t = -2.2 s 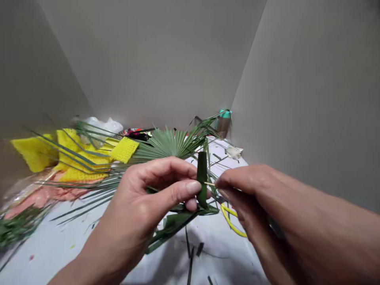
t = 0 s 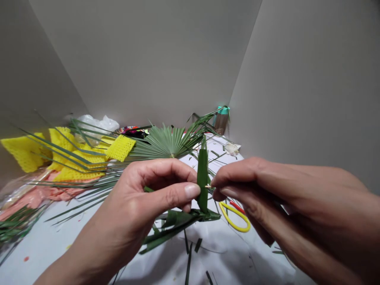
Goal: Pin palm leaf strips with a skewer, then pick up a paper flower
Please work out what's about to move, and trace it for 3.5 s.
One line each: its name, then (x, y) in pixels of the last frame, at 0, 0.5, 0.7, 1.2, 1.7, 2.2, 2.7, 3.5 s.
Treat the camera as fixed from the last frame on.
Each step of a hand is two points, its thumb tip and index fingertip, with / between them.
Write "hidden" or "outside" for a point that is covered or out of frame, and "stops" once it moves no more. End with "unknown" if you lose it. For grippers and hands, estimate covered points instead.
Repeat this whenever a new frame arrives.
folded green palm leaf strips: (199, 211) (201, 215) (201, 217) (204, 221) (206, 222) (203, 208) (214, 201) (196, 229)
thin wooden skewer: (210, 187) (212, 191) (213, 193) (216, 195) (214, 198) (215, 183) (234, 170) (213, 206)
left hand: (206, 194)/(199, 194) (209, 199)/(204, 204) (211, 201)/(204, 205) (212, 203)/(204, 208) (213, 198)/(209, 205) (203, 168)/(200, 159) (206, 183)/(196, 155) (202, 180)/(188, 161)
right hand: (234, 188)/(214, 200) (227, 189)/(220, 204) (223, 187)/(215, 201) (207, 183)/(208, 198) (223, 191)/(214, 208) (226, 182)/(219, 193) (254, 171)/(239, 191) unknown

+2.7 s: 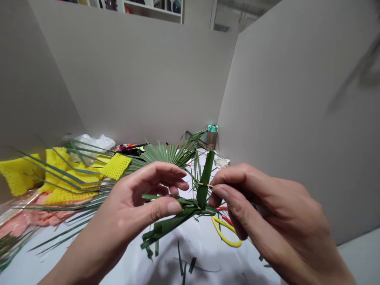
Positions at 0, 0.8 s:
folded green palm leaf strips: (196, 206) (184, 223)
thin wooden skewer: (208, 185) (194, 208)
right hand: (219, 185)/(211, 199) (190, 201)/(192, 201)

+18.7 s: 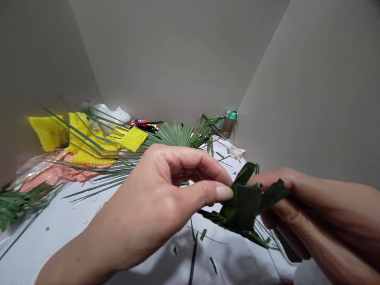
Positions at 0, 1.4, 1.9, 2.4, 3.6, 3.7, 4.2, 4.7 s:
folded green palm leaf strips: (245, 206) (180, 208) (162, 220) hidden hidden hidden hidden hidden
left hand: (237, 187)/(247, 203) (170, 227)/(167, 217) (149, 249)/(146, 248) unknown
right hand: (250, 195)/(242, 197) (206, 180)/(207, 182) (186, 197)/(184, 205) (130, 152)/(129, 145) (35, 162)/(28, 152) (58, 159)/(53, 151) (76, 160)/(72, 155) (73, 161)/(71, 155)

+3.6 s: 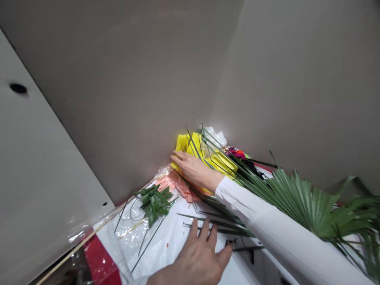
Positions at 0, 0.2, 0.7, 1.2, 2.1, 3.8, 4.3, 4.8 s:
peach paper flower with yellow mesh: (180, 180) (180, 180) (187, 176) (184, 171) (189, 145) hidden hidden hidden
clear plastic bag of skewers: (163, 174) (163, 174) (163, 174) (163, 174) (177, 158) hidden hidden hidden
left hand: (225, 258)/(229, 244) (228, 259)/(227, 248) (226, 252)/(223, 245) (203, 221)/(216, 203) (193, 215)/(193, 200) (206, 225)/(205, 206) (288, 270)/(271, 219) unknown
right hand: (177, 171)/(174, 160) (183, 170)/(181, 161) (190, 174)/(187, 166) (188, 173)/(187, 166) (192, 140)/(194, 132) unknown

